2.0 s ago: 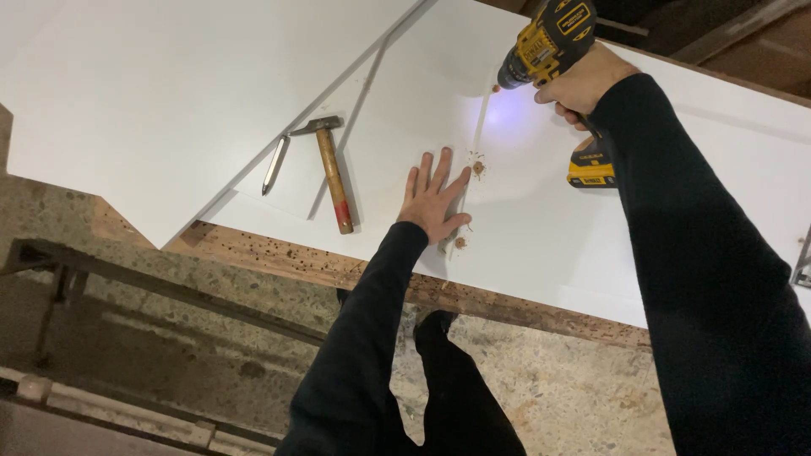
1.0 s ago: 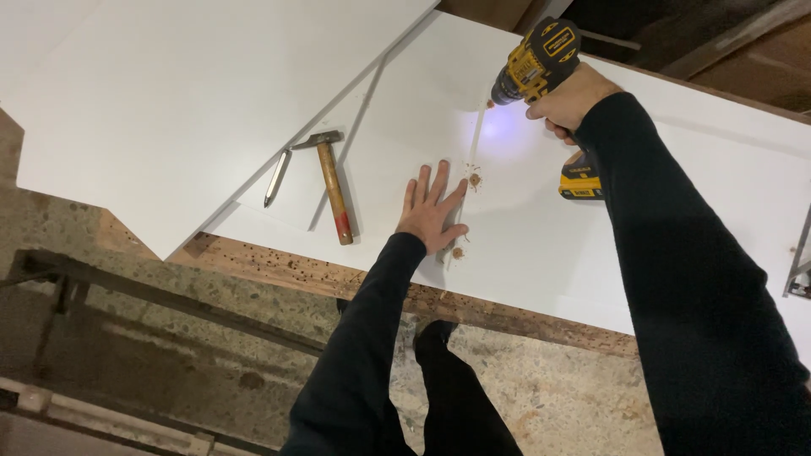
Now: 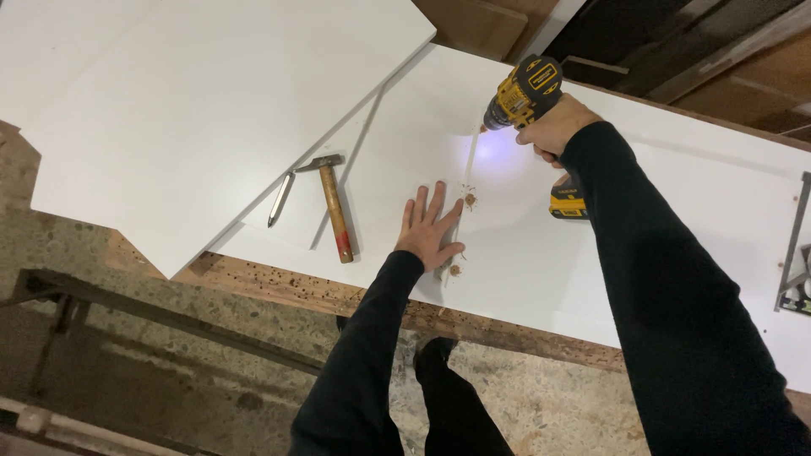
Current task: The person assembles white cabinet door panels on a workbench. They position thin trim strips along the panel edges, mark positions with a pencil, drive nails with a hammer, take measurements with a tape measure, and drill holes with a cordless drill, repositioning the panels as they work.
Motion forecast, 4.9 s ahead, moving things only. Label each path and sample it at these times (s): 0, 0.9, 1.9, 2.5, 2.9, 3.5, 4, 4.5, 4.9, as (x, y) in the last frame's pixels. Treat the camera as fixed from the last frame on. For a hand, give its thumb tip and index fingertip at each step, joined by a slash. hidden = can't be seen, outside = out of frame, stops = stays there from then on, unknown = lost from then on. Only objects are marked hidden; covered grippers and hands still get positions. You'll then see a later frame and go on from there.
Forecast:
yellow and black cordless drill: (525, 95) (548, 86) (520, 103) (527, 98) (517, 93) (517, 96) (519, 95) (524, 95) (637, 196)
right hand: (520, 143)/(524, 140) (536, 136)/(543, 135) (514, 141)/(527, 147) (516, 133)/(527, 138) (511, 131)/(520, 133) (514, 135)/(525, 137) (513, 133)/(522, 136) (518, 133)/(532, 138) (592, 216)/(598, 207)

